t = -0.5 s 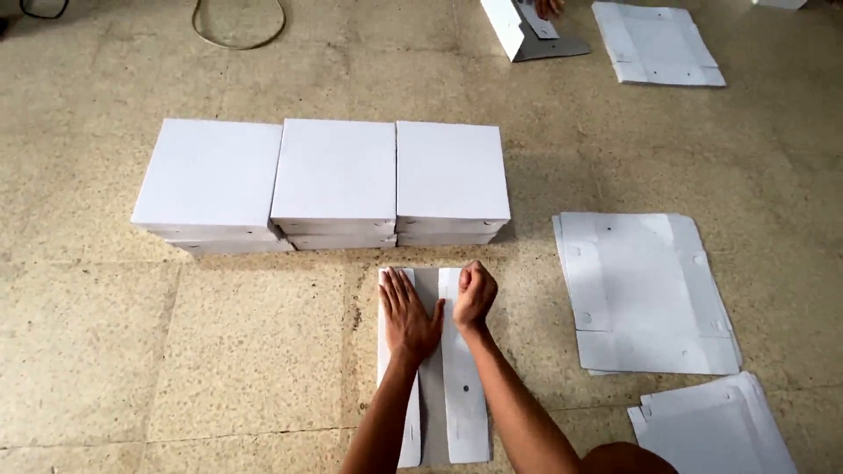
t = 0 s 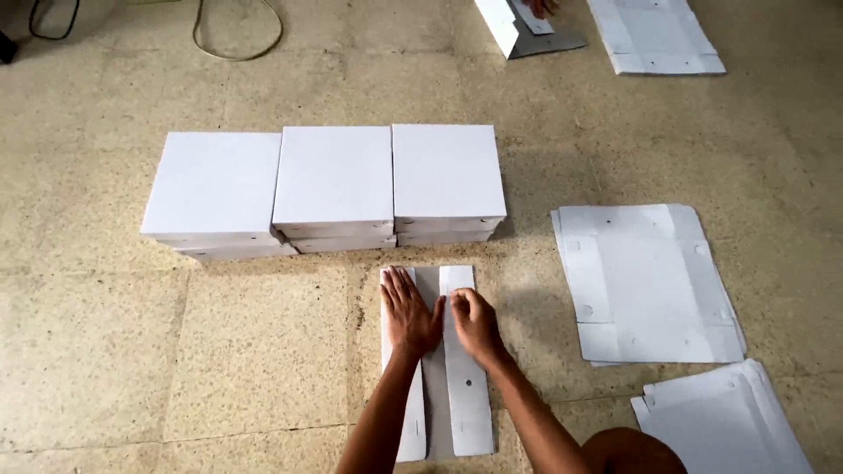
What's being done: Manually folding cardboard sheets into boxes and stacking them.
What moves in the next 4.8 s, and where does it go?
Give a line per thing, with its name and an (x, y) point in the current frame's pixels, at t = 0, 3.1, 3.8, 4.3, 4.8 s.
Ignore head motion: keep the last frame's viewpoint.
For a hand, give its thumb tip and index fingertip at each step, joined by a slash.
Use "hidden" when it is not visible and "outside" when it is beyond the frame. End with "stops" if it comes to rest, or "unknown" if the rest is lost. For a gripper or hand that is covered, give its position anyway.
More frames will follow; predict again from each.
white and grey cardboard box blank: (436, 361) (425, 336) (431, 353) (415, 340) (418, 336)
right hand: (457, 299)/(454, 298) (502, 375)/(522, 332) (472, 460)/(494, 384) (471, 385)/(498, 353) (474, 384)/(480, 387)

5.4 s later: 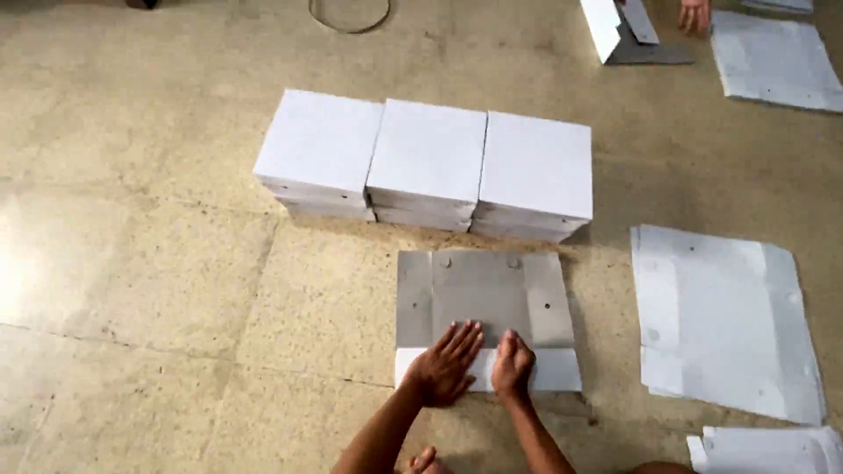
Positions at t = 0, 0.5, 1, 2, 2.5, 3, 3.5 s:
left hand: (478, 378)/(484, 336) (475, 378)/(482, 335) (473, 379)/(483, 336) (480, 381)/(491, 341) (481, 382)/(503, 354) (479, 380)/(500, 351) (474, 368)/(456, 324)
right hand: (511, 334)/(504, 354) (535, 328)/(519, 351) (532, 323)/(516, 356) (558, 350)/(546, 356) (542, 327)/(544, 343) (545, 331)/(547, 345) (543, 328)/(545, 335)

